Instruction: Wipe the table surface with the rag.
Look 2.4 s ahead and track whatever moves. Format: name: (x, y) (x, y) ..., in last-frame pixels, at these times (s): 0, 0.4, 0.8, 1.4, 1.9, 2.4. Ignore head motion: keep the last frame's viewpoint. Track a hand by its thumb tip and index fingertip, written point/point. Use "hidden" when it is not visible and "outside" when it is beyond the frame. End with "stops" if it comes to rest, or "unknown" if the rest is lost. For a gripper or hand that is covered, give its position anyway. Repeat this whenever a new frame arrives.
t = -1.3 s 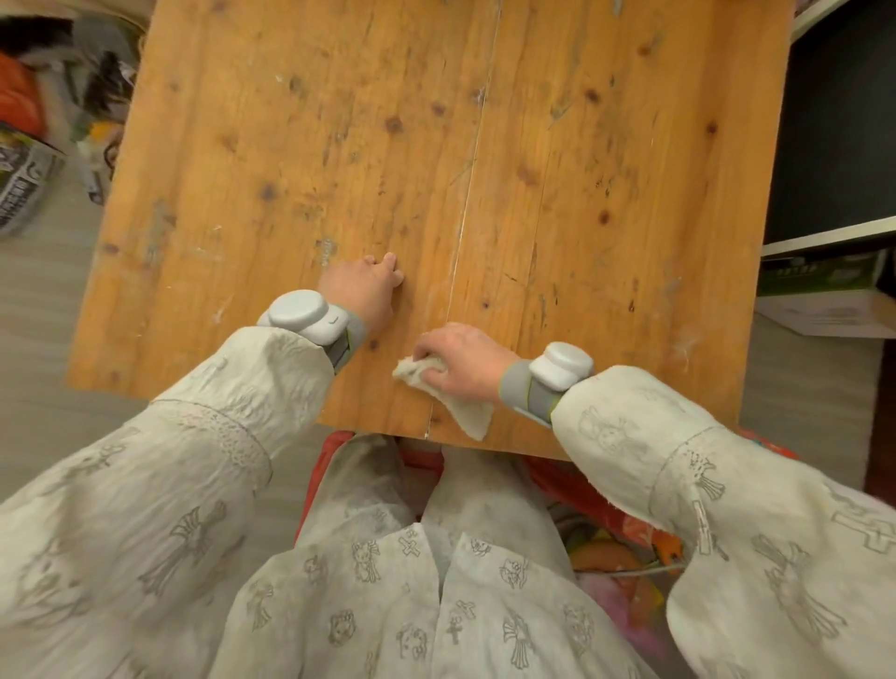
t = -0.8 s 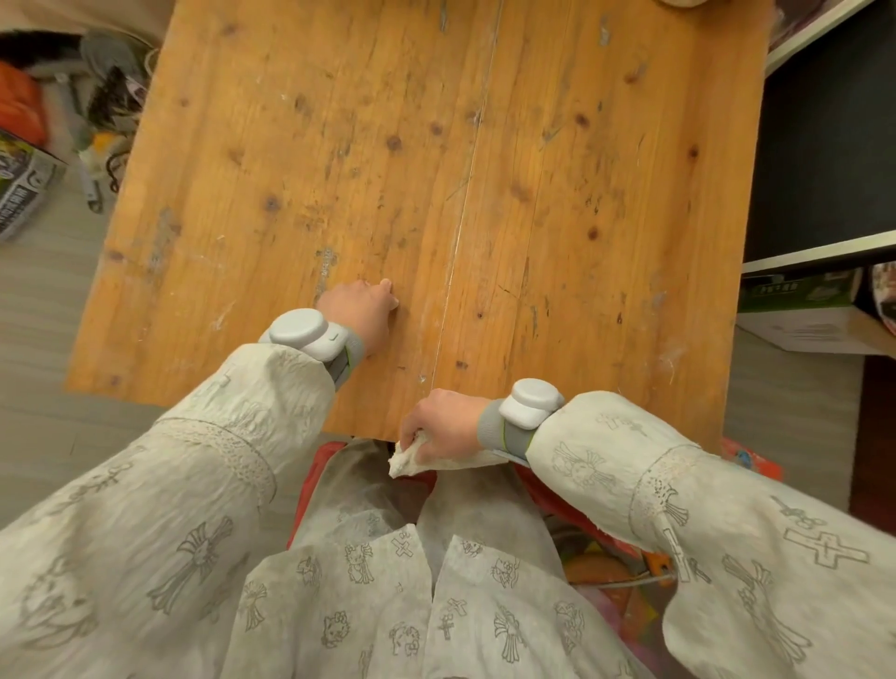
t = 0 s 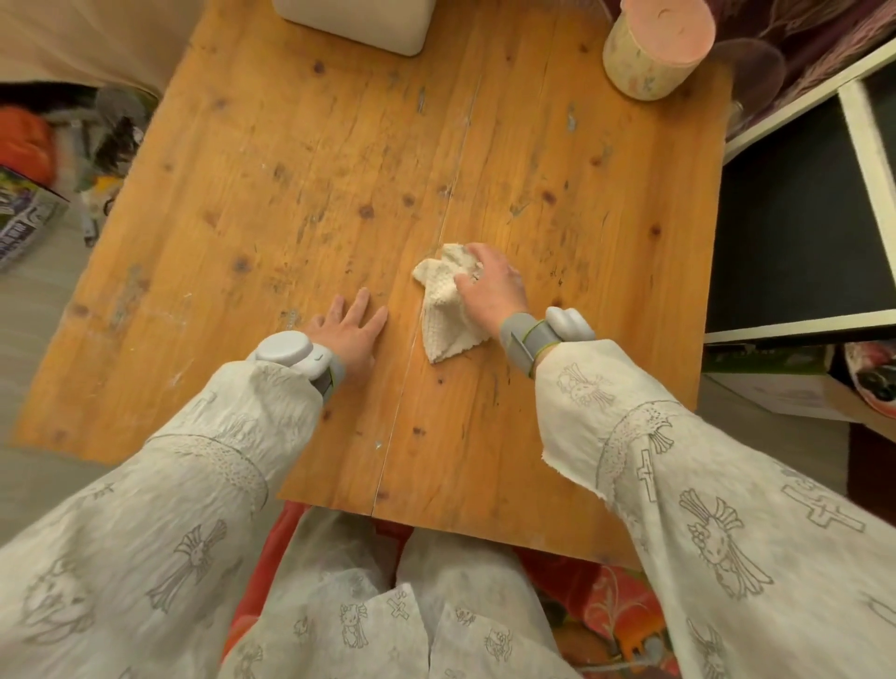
white cloth rag: (448, 302) (451, 305) (458, 264) (483, 81) (490, 87) (490, 87)
left hand: (367, 351)/(383, 303) (413, 348)/(419, 280) (419, 327)/(431, 244) (432, 231)/(449, 149) (449, 203)/(443, 152) (437, 206)/(435, 175)
right hand: (460, 270)/(467, 242) (483, 309)/(459, 263) (487, 250)/(482, 235) (496, 83)/(529, 65) (475, 193)/(482, 162) (469, 209)/(478, 181)

